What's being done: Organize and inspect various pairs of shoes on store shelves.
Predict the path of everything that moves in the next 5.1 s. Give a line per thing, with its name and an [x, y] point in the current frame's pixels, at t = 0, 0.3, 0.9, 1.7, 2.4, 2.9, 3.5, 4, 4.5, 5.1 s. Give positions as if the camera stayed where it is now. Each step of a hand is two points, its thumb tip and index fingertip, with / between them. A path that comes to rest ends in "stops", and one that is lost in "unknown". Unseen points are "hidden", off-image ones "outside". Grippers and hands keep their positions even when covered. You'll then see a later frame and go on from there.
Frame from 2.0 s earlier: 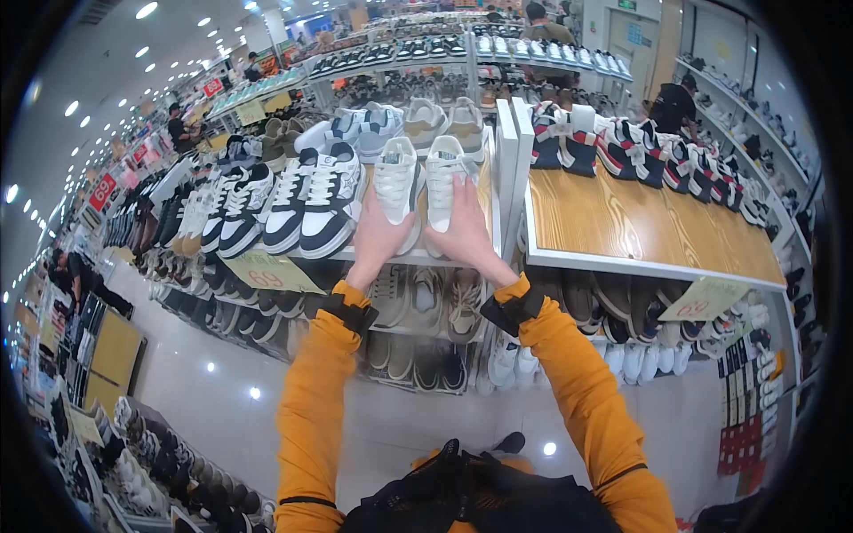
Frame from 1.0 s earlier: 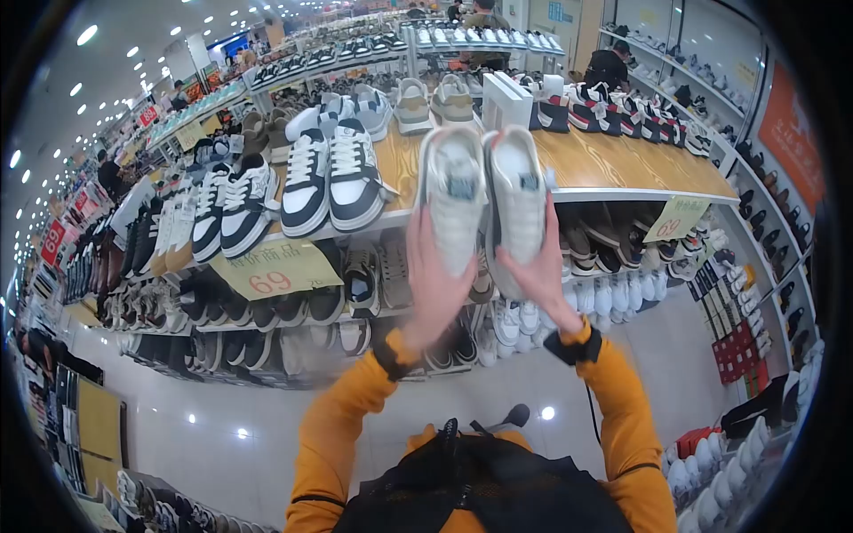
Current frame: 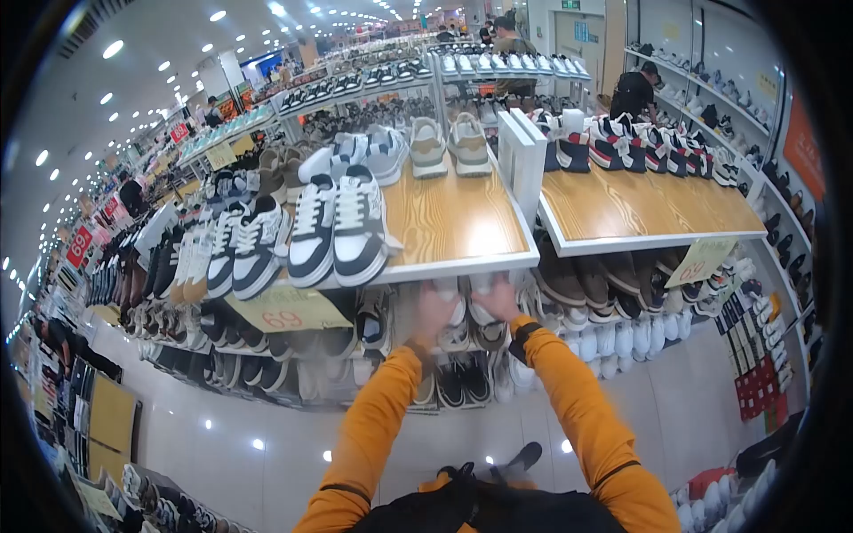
white sneaker: [448, 294] [453, 292] [445, 294] [456, 292] [422, 296] stops
black and white sneaker: [312, 233] [312, 233] [312, 233] [312, 233] [312, 233] [310, 226] [310, 223] [313, 235] [324, 286] [329, 364]
black and white sneaker: [359, 228] [359, 228] [359, 228] [359, 228] [359, 228] [350, 218] [351, 212] [356, 219] [376, 289] [380, 367]
left hand: [461, 295]/[433, 273] [468, 300]/[437, 278] [461, 304]/[422, 282] [469, 305]/[442, 274] [390, 336]/[393, 321] [325, 258]/[293, 233] [327, 255]/[289, 235] [331, 259]/[285, 239] [324, 318]/[285, 281] [334, 404]/[313, 370]
right hand: [474, 296]/[497, 264] [470, 303]/[495, 271] [472, 286]/[500, 267] [478, 305]/[506, 281] [429, 352]/[424, 327] [335, 251]/[364, 204] [337, 254]/[369, 198] [339, 249]/[368, 196] [354, 298]/[396, 245] [374, 398]/[410, 362]

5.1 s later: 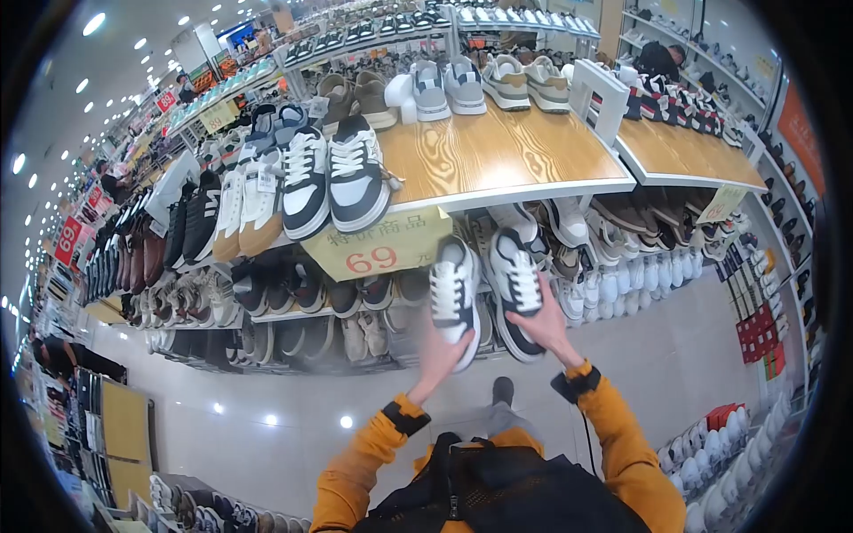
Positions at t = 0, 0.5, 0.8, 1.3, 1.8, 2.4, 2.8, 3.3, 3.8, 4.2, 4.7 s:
white sneaker: [514, 221] [514, 221] [515, 230] [517, 242] [524, 237] hidden hidden hidden hidden [528, 232] [537, 228]
black and white sneaker: [453, 298] [447, 245] [454, 248] [458, 252] [460, 251] [462, 250] [461, 251] [468, 249] stops
black and white sneaker: [517, 289] [484, 245] [498, 244] [498, 244] [498, 244] [498, 244] [494, 248] [498, 248] [499, 241] stops
left hand: [476, 340]/[437, 307] [465, 244]/[426, 229] [471, 249]/[438, 234] [470, 239]/[436, 235] [474, 242]/[437, 233] [476, 238]/[444, 237] [475, 240]/[443, 236] [480, 229]/[455, 232] [482, 250]/[450, 235] [484, 245]/[452, 233] [488, 244]/[456, 231]
right hand: [516, 323]/[545, 280] [473, 235]/[490, 219] [501, 227]/[505, 217] [507, 231]/[510, 227] [515, 226]/[518, 211] [520, 213]/[523, 198] [482, 229]/[483, 220] [492, 225]/[490, 215] [515, 222]/[513, 209] [523, 214]/[524, 196] [531, 227]/[549, 202]

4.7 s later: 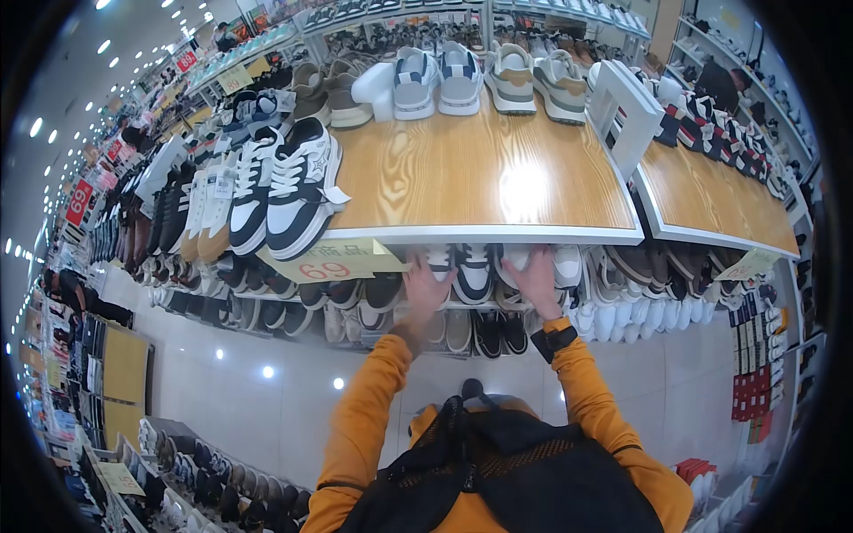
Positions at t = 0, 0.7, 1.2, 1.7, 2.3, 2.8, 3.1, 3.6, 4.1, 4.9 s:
black and white sneaker: [255, 191] [255, 191] [255, 191] [252, 192] [238, 222] [246, 240] [267, 341] [307, 318] [310, 268] [335, 265]
black and white sneaker: [303, 189] [303, 189] [303, 189] [298, 181] [291, 217] [285, 246] [328, 341] [364, 315] [358, 269] [371, 270]
left hand: [455, 269]/[422, 248] [400, 303]/[401, 288] [230, 268]/[205, 238] [247, 251]/[216, 218] [234, 284]/[203, 244] [251, 291]/[216, 255] [289, 395]/[250, 362] [318, 356]/[288, 329] [315, 283]/[295, 254] [344, 269]/[316, 245]
right hand: [507, 261]/[537, 234] [469, 297]/[477, 276] [260, 247]/[265, 204] [278, 222]/[285, 173] [273, 255]/[286, 195] [271, 275]/[282, 209] [320, 376]/[341, 312] [352, 333]/[386, 285] [341, 267]/[371, 232] [358, 256]/[380, 237]

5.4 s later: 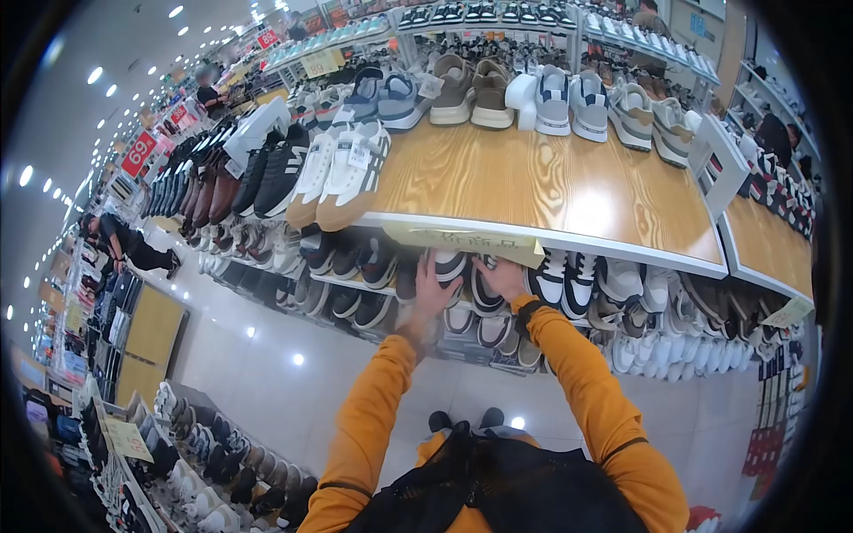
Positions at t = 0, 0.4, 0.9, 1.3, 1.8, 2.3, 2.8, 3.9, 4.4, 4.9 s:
black and white sneaker: [488, 280] [489, 271] [499, 262] [499, 272] stops
white sneaker with tan toe: [312, 179] [312, 179] [312, 179] [312, 179] [312, 179] [311, 176] [315, 214] [358, 336] [352, 259] [372, 256]
white sneaker with tan toe: [355, 176] [355, 176] [355, 176] [355, 176] [355, 176] [349, 176] [355, 216] [391, 348] [384, 267] [400, 262]
left hand: [460, 280]/[431, 248] [459, 281]/[431, 249] [461, 280]/[431, 249] [416, 326]/[400, 303] [306, 245]/[285, 223] [287, 231]/[283, 208] [279, 282]/[286, 239] [338, 379]/[342, 358] [332, 276]/[342, 263] [358, 256]/[367, 246]
right hand: [476, 261]/[502, 241] [491, 243]/[504, 233] [487, 241]/[490, 229] [484, 318]/[501, 283] [354, 277]/[364, 241] [329, 237]/[310, 205] [314, 280]/[352, 252] [389, 399]/[408, 372] [371, 292]/[393, 279] [398, 261]/[406, 259]

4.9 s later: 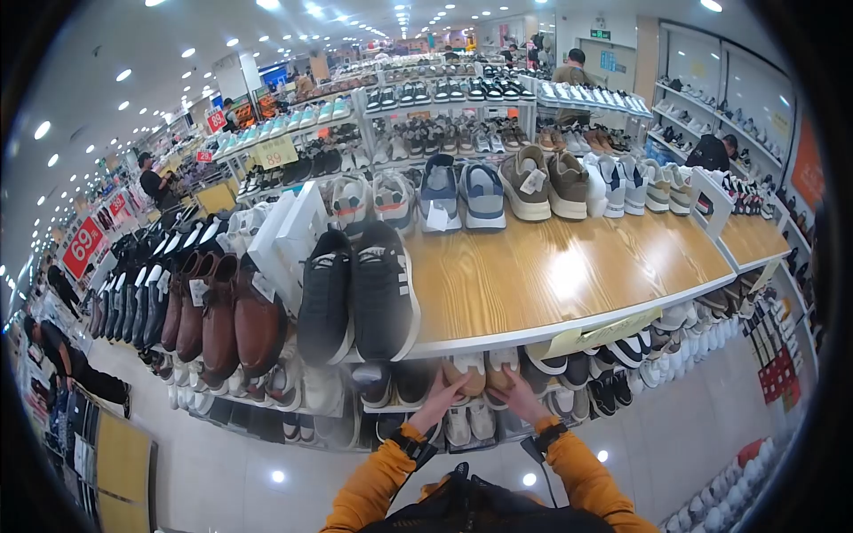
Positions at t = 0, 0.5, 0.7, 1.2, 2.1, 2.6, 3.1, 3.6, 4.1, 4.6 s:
black sneaker with white stripes: [325, 297] [325, 297] [325, 297] [325, 297] [325, 297] [325, 297] [318, 336] [324, 333] [354, 434] [427, 511]
black sneaker with white stripes: [385, 293] [385, 293] [385, 293] [385, 293] [385, 293] [385, 293] [398, 326] [382, 328] [424, 429] [488, 499]
left hand: [467, 377]/[455, 363] [458, 386]/[449, 378] [451, 409]/[453, 402] [472, 482]/[475, 473] [346, 450]/[340, 436] [316, 374]/[308, 350] [300, 414]/[280, 376] [288, 378]/[318, 371] [354, 488]/[359, 464] outside/[428, 532]
right hand: [508, 369]/[501, 364] [518, 376]/[501, 377] [518, 394]/[506, 395] [554, 477]/[542, 477] [418, 451]/[424, 434] [373, 376]/[361, 343] [394, 425]/[424, 387] [388, 385]/[377, 376] [437, 490]/[441, 460] outside/[503, 516]

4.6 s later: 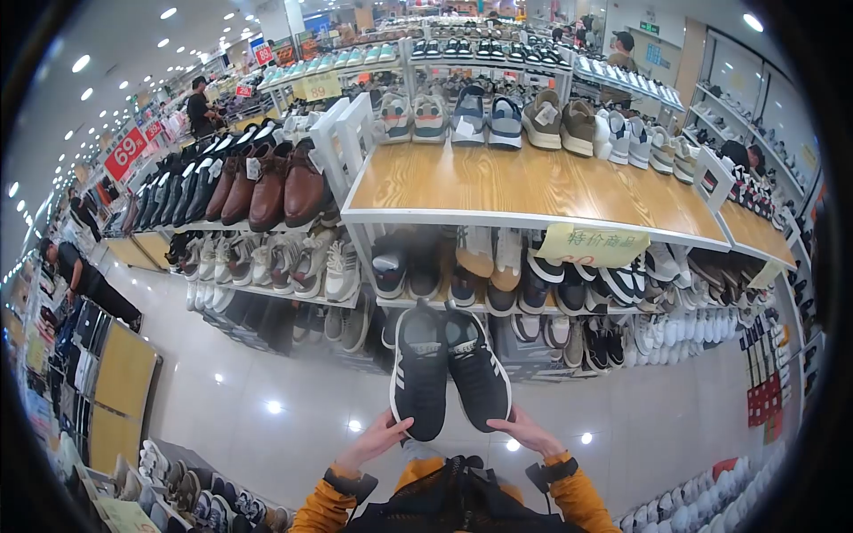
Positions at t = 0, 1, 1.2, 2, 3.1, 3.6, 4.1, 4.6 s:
black sneaker with white stripes: [420, 372] [384, 260] [388, 264] [380, 257] [373, 234] stops
black sneaker with white stripes: [477, 370] [421, 259] [417, 258] [420, 258] [416, 244] stops
left hand: [409, 420]/[416, 406] [368, 259]/[377, 258] [376, 268]/[383, 260] [375, 248]/[391, 254] [352, 292]/[355, 300] [359, 329]/[367, 334] [360, 395]/[369, 395] [262, 392]/[276, 393]
right hand: [488, 424]/[488, 402] [423, 272]/[425, 275] [426, 257]/[420, 263] [435, 255]/[427, 260] [442, 301]/[431, 314] [447, 352]/[437, 358] [454, 421]/[447, 422] [344, 408]/[349, 410]

